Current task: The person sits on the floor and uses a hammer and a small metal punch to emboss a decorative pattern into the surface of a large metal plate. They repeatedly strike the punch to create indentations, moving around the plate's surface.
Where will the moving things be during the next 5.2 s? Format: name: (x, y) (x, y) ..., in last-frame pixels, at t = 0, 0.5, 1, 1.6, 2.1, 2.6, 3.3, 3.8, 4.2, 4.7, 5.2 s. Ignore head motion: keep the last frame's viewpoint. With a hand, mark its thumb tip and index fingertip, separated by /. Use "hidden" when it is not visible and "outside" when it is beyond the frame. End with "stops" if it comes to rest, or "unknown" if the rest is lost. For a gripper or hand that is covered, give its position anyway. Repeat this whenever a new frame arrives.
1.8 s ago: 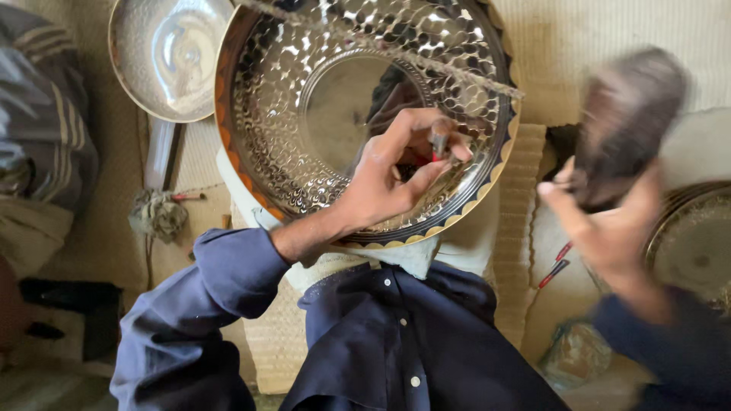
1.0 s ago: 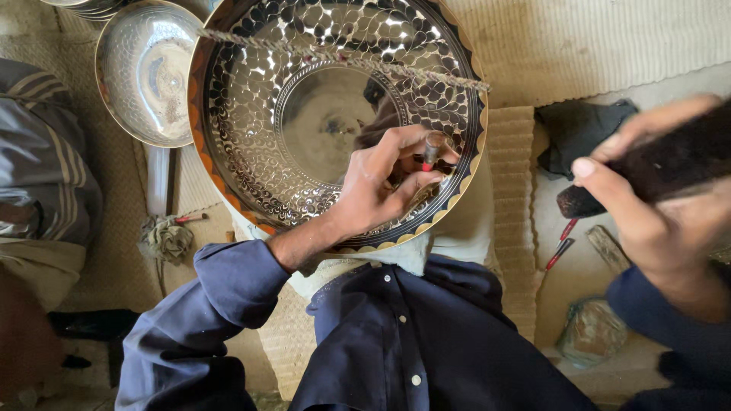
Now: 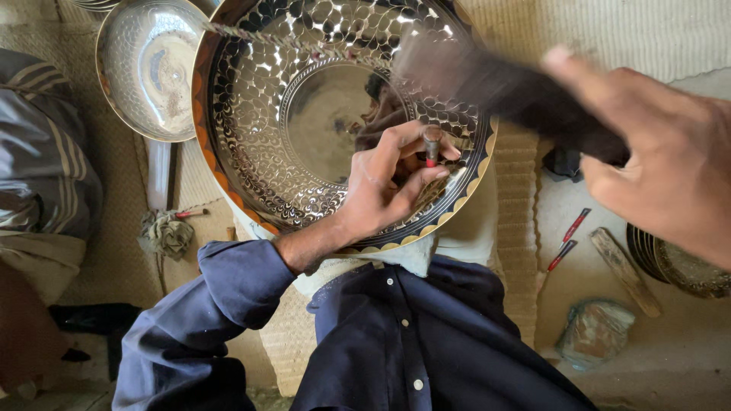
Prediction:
dark wooden mallet: (514, 96) (539, 75) (511, 116) (582, 58) (597, 65) (499, 117) (524, 84) (497, 107) (617, 52) (518, 83) (498, 94)
metal punch with red band: (432, 153) (432, 154) (433, 156) (429, 151) (428, 150) (425, 154) (426, 147) (425, 150) (426, 147) (420, 142) (423, 141)
left hand: (440, 169)/(431, 126) (442, 170)/(432, 127) (441, 169)/(433, 129) (437, 165)/(431, 124) (435, 164)/(427, 128) (432, 161)/(421, 128) (430, 161)/(422, 127) (428, 162)/(424, 123) (427, 157)/(430, 124) stops
right hand: (582, 155)/(557, 60) (590, 158)/(550, 68) (597, 146)/(555, 64) (605, 124)/(610, 95) (569, 130)/(570, 41) (590, 145)/(539, 67) (578, 135)/(552, 51) (603, 141)/(522, 89) (616, 117)/(645, 53) (582, 152)/(566, 103) (562, 135)/(536, 58)

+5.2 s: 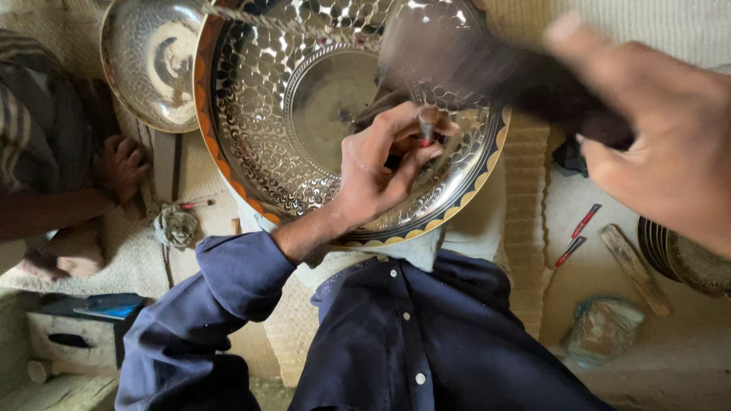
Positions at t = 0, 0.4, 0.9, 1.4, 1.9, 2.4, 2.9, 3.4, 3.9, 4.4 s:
dark wooden mallet: (508, 80) (505, 91) (602, 70) (510, 97) (578, 62) (614, 76) (605, 75) (557, 72) (563, 80) (594, 64)
metal punch with red band: (427, 131) (426, 130) (428, 127) (427, 135) (432, 131) (430, 118) (433, 120) (434, 119) (434, 121) (399, 120)
left hand: (432, 145)/(432, 105) (433, 141)/(430, 104) (433, 141)/(433, 109) (431, 141)/(431, 118) (428, 131)/(444, 100) (435, 137)/(430, 92) (438, 137)/(438, 100) (435, 137)/(436, 95) (430, 139)/(435, 97) (415, 130)/(406, 95)
right hand: (575, 124)/(550, 40) (591, 133)/(561, 38) (593, 128)/(579, 30) (622, 126)/(571, 54) (626, 120)/(647, 72) (592, 131)/(603, 107) (586, 126)/(590, 34) (605, 134)/(614, 71) (614, 130)/(617, 62) (587, 135)/(626, 48)

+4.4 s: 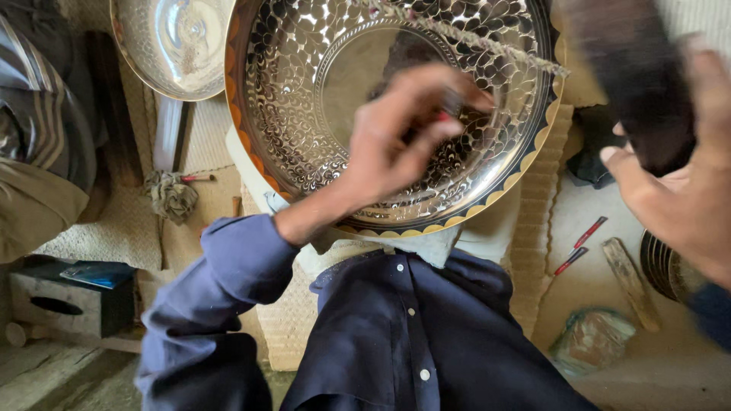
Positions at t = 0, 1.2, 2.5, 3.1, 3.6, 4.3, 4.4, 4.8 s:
dark wooden mallet: (640, 80) (622, 225) (510, 225) stops
metal punch with red band: (448, 110) (224, 209) (260, 248) stops
left hand: (456, 123)/(458, 84) (220, 199)/(215, 192) (456, 373)/(481, 291) (449, 395)/(453, 359) (438, 396)/(427, 363) (440, 400)/(477, 345) (448, 391)/(472, 363) (465, 339)/(432, 320)
right hand: (619, 151)/(681, 67) (546, 204)/(592, 193) (474, 365)/(422, 309) (427, 389)/(437, 342) (424, 390)/(436, 337) (446, 379)/(440, 330) (411, 326)/(416, 267) (396, 302)/(403, 288)

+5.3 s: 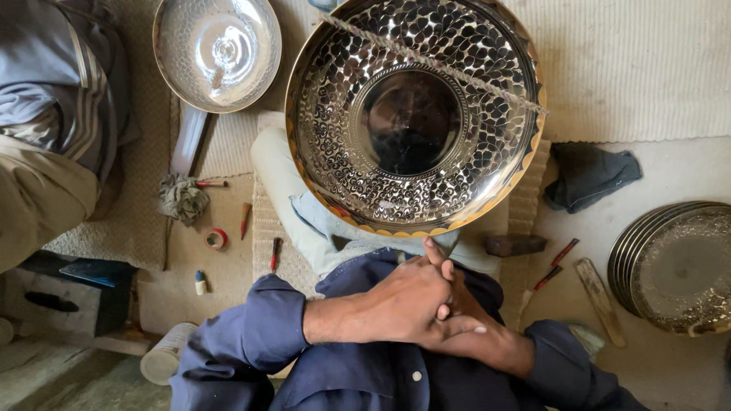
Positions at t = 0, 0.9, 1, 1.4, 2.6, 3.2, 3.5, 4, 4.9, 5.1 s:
dark wooden mallet: (515, 245) (515, 245) (515, 245) (515, 245) (579, 248) (712, 198) (653, 192) (635, 203) (636, 182) (630, 184)
metal punch with red band: (275, 253) (275, 253) (275, 253) (275, 248) (312, 189) (468, 154) (480, 173) (491, 186) stops
left hand: (473, 333)/(444, 299) (303, 254)/(328, 259) (266, 209)/(278, 207) (279, 258)/(271, 253) (325, 195)/(311, 181) (474, 176)/(472, 135) (478, 193)/(488, 152) (479, 197)/(506, 170) stops
right hand: (410, 311)/(433, 242) (438, 322)/(448, 300) (472, 278)/(491, 246) (529, 225)/(541, 200) (495, 228)/(521, 217) (570, 271)/(647, 201) (563, 271)/(599, 224) (580, 250)/(641, 198) (626, 236)/(662, 173) (632, 236)/(660, 173)

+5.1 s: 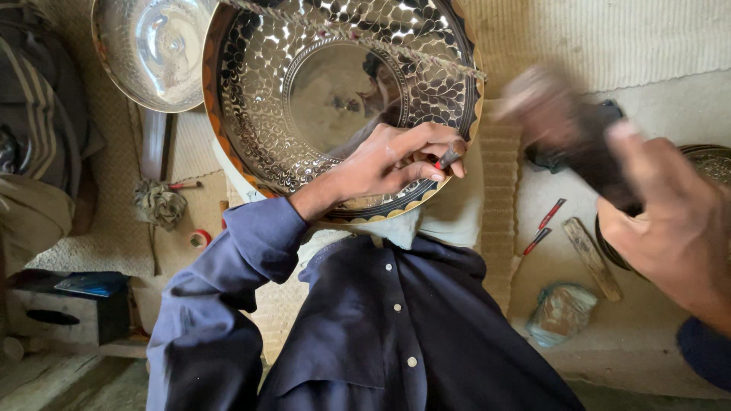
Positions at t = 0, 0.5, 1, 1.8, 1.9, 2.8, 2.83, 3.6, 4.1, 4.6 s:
dark wooden mallet: (577, 143) (551, 155) (565, 145) (543, 141) (547, 141) (524, 140) (517, 139) (552, 80) (506, 121) (543, 84)
metal punch with red band: (447, 159) (446, 161) (446, 160) (441, 139) (424, 115) (428, 139) (428, 136) (440, 140) (438, 146) (438, 139)
left hand: (442, 177)/(458, 140) (440, 177)/(458, 142) (439, 176)/(458, 141) (445, 158)/(453, 118) (431, 138)/(428, 96) (435, 160)/(429, 119) (434, 160)/(428, 118) (440, 160)/(446, 117) (441, 161)/(442, 120) (440, 160)/(441, 121)
right hand: (607, 194)/(625, 122) (616, 209)/(594, 137) (608, 204)/(612, 126) (584, 197)/(586, 134) (554, 187)/(592, 126) (533, 192)/(565, 129) (537, 189)/(562, 126) (572, 148)/(565, 73) (587, 158)/(535, 107) (573, 145)/(577, 54)

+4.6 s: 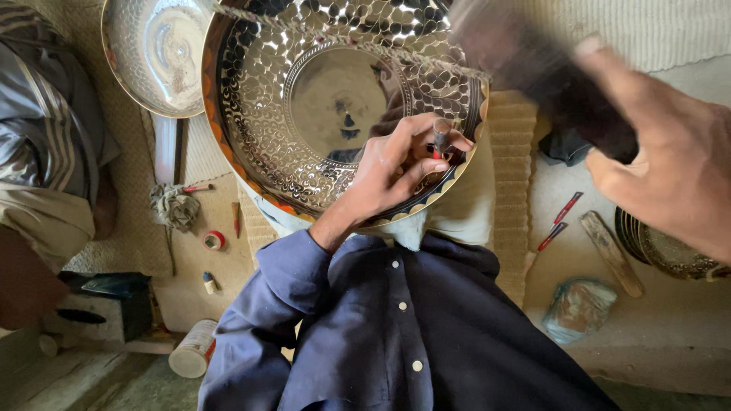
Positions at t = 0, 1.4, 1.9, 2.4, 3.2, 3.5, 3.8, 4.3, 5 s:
dark wooden mallet: (548, 80) (537, 82) (506, 106) (542, 70) (527, 73) (512, 101) (508, 91) (492, 86) (491, 101)
metal punch with red band: (440, 142) (434, 133) (435, 139) (434, 136) (433, 135) (429, 135) (417, 129) (427, 130) (425, 137)
left hand: (444, 162)/(442, 123) (443, 155)/(436, 113) (444, 153)/(436, 111) (442, 155)/(436, 113) (438, 152)/(436, 114) (439, 147)/(431, 112) (437, 142)/(421, 106) (435, 148)/(425, 116) (435, 147)/(427, 112)
right hand: (583, 144)/(581, 48) (622, 123)/(618, 38) (596, 132)/(531, 84) (586, 139)/(563, 55) (582, 132)/(564, 39) (608, 141)/(548, 70) (590, 141)/(541, 74) (585, 125)/(552, 60) (596, 123)/(526, 77)

